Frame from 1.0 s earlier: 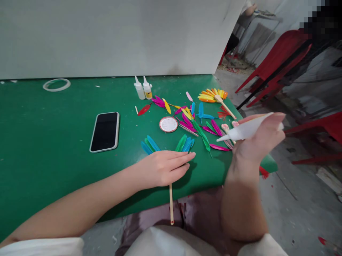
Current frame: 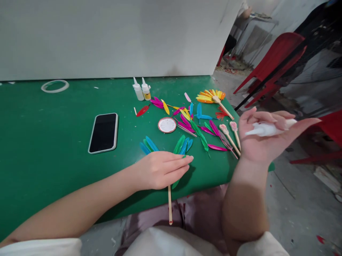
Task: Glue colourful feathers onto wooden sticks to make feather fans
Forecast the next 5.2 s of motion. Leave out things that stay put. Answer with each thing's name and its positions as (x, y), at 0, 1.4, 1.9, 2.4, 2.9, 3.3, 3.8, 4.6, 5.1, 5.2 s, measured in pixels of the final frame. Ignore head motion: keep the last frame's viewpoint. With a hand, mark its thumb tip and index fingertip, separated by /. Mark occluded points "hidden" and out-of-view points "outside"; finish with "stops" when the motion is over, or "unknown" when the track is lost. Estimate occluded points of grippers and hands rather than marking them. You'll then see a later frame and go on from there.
white glue bottle with yellow label: (270, 129) (243, 121) (229, 120) (223, 121) (223, 123) (212, 132) (205, 139) (211, 134) (210, 131) (210, 130)
green feather: (177, 180) (181, 160) (184, 164) (184, 166) (185, 166) (164, 145) (155, 143) (141, 128) (136, 121) (138, 122)
left hand: (181, 172)/(190, 171) (177, 158)/(190, 154) (178, 161)/(191, 157) (179, 162)/(192, 158) (180, 163)/(192, 160) (178, 146)/(178, 141) (176, 142)/(176, 142) (147, 121)/(148, 120) (136, 119)/(142, 115) (137, 119)/(142, 119)
right hand: (283, 126)/(295, 128) (257, 116)/(246, 106) (243, 109)/(229, 106) (221, 113)/(218, 112) (219, 122)/(224, 115) (197, 136)/(206, 127) (188, 152)/(195, 138) (194, 140)/(203, 131) (194, 136)/(202, 127) (194, 135)/(199, 125)

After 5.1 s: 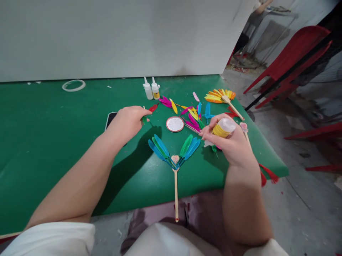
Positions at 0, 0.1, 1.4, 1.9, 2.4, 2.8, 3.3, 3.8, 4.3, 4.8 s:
white glue bottle with yellow label: (221, 131) (220, 130) (221, 130) (221, 129) (220, 129) (221, 129) (228, 124) (220, 127) (213, 132) (201, 138)
green feather: (145, 119) (147, 120) (172, 165) (177, 146) (175, 147) (176, 147) (183, 146) (185, 154) (172, 132) (184, 133)
left hand: (146, 117)/(151, 113) (147, 117)/(152, 118) (171, 160)/(173, 164) (172, 161)/(172, 168) (176, 160)/(170, 168) (176, 162)/(176, 166) (182, 167)/(196, 166) (182, 155)/(192, 155) (180, 131)/(179, 128) (178, 127)/(180, 125)
right hand: (204, 136)/(212, 127) (203, 134)/(209, 124) (208, 128)/(206, 118) (207, 128)/(207, 118) (206, 128)/(206, 118) (209, 127)/(206, 118) (220, 119)/(220, 114) (234, 111)/(213, 112) (201, 131)/(206, 126) (188, 141)/(193, 136)

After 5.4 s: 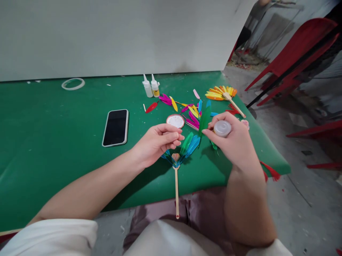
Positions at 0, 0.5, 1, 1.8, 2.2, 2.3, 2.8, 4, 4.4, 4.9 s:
left hand: (183, 135)/(180, 131) (168, 115)/(183, 124) (180, 129)/(174, 133) (183, 133)/(181, 123) (161, 113)/(177, 128) (155, 111)/(181, 122) (146, 110)/(181, 142) (169, 118)/(160, 145) (165, 116)/(160, 141) (177, 131)/(177, 124)

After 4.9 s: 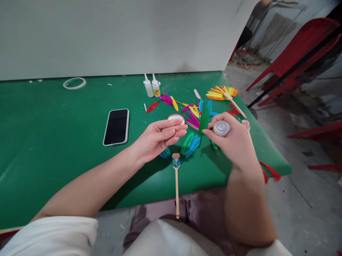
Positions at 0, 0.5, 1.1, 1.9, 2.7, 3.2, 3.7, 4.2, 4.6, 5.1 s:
left hand: (178, 131)/(177, 123) (159, 112)/(159, 113) (158, 116)/(157, 114) (159, 115)/(154, 118) (152, 107)/(154, 114) (155, 111)/(157, 113) (154, 108)/(157, 117) (159, 114)/(160, 116) (162, 119)/(154, 123) (152, 109)/(156, 125)

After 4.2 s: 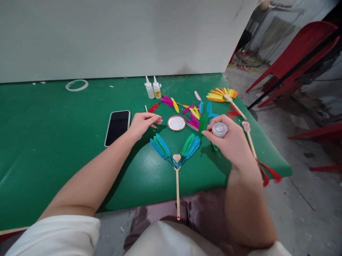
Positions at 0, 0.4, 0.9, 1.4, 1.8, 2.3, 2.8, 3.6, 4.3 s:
left hand: (160, 116)/(161, 118) (163, 120)/(155, 124) (154, 110)/(157, 126) (161, 119)/(162, 121) (164, 122)/(161, 124) (155, 115)/(165, 118) (161, 119)/(164, 120) (163, 120)/(165, 120) (158, 113)/(155, 127)

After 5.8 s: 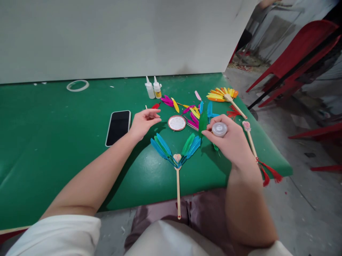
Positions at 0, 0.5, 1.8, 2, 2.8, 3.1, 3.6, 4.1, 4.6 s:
left hand: (162, 120)/(160, 112) (162, 120)/(160, 109) (159, 117)/(157, 117) (156, 114)/(157, 117) (158, 118)/(158, 121) (158, 119)/(160, 118) (158, 118)/(158, 120) (162, 120)/(161, 120) (156, 108)/(160, 115)

